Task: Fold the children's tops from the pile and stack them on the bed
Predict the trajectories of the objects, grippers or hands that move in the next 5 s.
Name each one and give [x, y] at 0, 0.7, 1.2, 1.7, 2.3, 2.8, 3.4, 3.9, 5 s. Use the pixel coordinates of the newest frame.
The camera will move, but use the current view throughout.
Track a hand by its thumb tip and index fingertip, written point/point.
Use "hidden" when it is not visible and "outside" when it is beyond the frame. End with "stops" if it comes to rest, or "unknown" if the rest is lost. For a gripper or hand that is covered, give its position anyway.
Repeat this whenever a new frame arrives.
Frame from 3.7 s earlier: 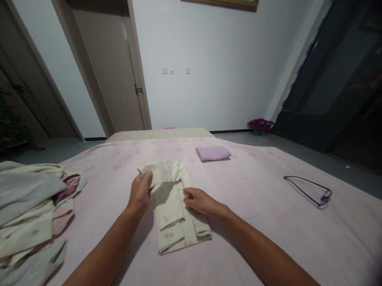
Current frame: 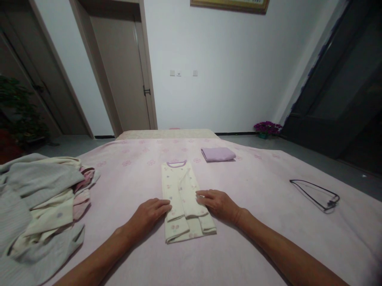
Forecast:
cream patterned top with purple collar: [184, 199] [184, 198] [178, 191] [178, 189] [178, 188] [177, 187] [175, 189] [174, 183] [176, 182]
left hand: [165, 212]/[172, 209] [168, 207]/[172, 208] [164, 199]/[166, 198] [161, 192]/[160, 193] [166, 209]/[174, 190] [163, 200]/[169, 191] [164, 206]/[166, 189] [162, 188]/[163, 187] [161, 184]/[158, 183]
right hand: [204, 204]/[198, 203] [201, 208]/[194, 201] [196, 189]/[193, 191] [193, 184]/[193, 180] [193, 186]/[187, 180] [196, 210]/[189, 181] [197, 190]/[189, 184] [193, 177]/[191, 176] [193, 185]/[189, 180]

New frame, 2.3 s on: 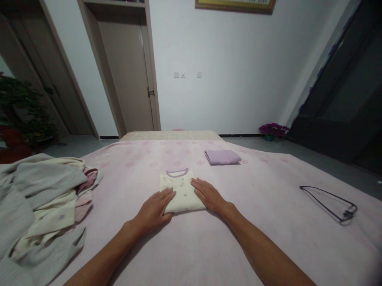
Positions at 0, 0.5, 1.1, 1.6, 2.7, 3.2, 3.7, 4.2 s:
left hand: [168, 214]/[176, 194] [165, 205]/[171, 196] [166, 211]/[168, 193] [164, 192]/[165, 191] [163, 188]/[160, 186] [157, 200]/[164, 196] [162, 197]/[164, 196] [171, 208]/[174, 191]
right hand: [196, 191]/[190, 183] [199, 216]/[192, 185] [200, 195]/[192, 188] [196, 182]/[194, 180] [195, 189]/[192, 184] [207, 194]/[201, 191] [202, 193]/[197, 193] [205, 198]/[196, 195]

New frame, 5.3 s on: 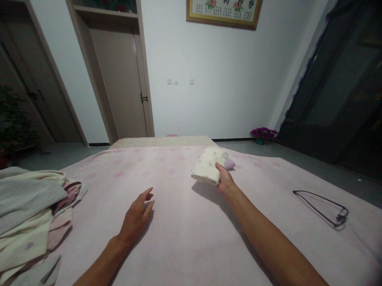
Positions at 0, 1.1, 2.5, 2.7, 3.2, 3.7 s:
cream patterned top with purple collar: [208, 167] [217, 157] stops
left hand: [151, 202]/[152, 189] [157, 205]/[161, 196] [155, 208]/[162, 207] [155, 208]/[162, 207] [155, 210]/[161, 209] [152, 208]/[157, 209]
right hand: [215, 165]/[211, 163] [216, 152]/[214, 151] [207, 168]/[208, 159] [200, 179]/[199, 167] [184, 205]/[184, 193] [185, 204]/[185, 193]

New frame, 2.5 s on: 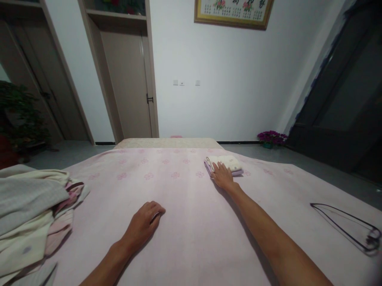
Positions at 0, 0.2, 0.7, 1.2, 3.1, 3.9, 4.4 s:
grey ribbed long-sleeve top: [29, 199] [29, 199] [29, 199] [29, 199] hidden [99, 260] [157, 227]
right hand: [213, 173]/[214, 164] [205, 185]/[205, 172] [188, 214]/[189, 200] [189, 213]/[189, 200] [191, 213]/[189, 202] [178, 233]/[175, 219] [210, 193]/[208, 187]

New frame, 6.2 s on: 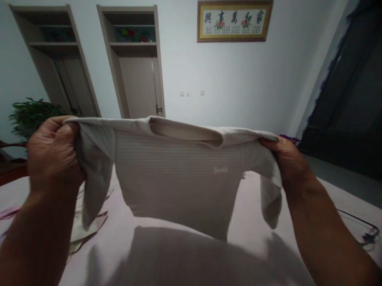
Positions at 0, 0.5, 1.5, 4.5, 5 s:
grey ribbed long-sleeve top: [182, 214] [185, 219] hidden hidden [184, 223]

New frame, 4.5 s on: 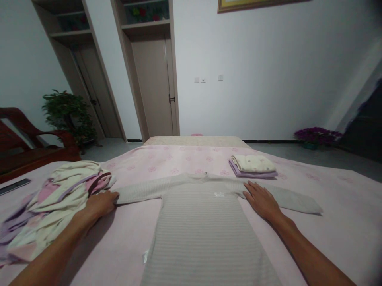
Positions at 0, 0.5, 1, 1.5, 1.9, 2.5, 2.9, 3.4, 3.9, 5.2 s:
right hand: [246, 193]/[246, 185] [247, 192]/[246, 186] [222, 174]/[223, 175] [220, 173]/[221, 177] [218, 178]/[220, 179] [220, 174]/[221, 174] [208, 179]/[211, 172] [209, 195]/[213, 184] [227, 189]/[228, 184] [257, 203]/[255, 192]

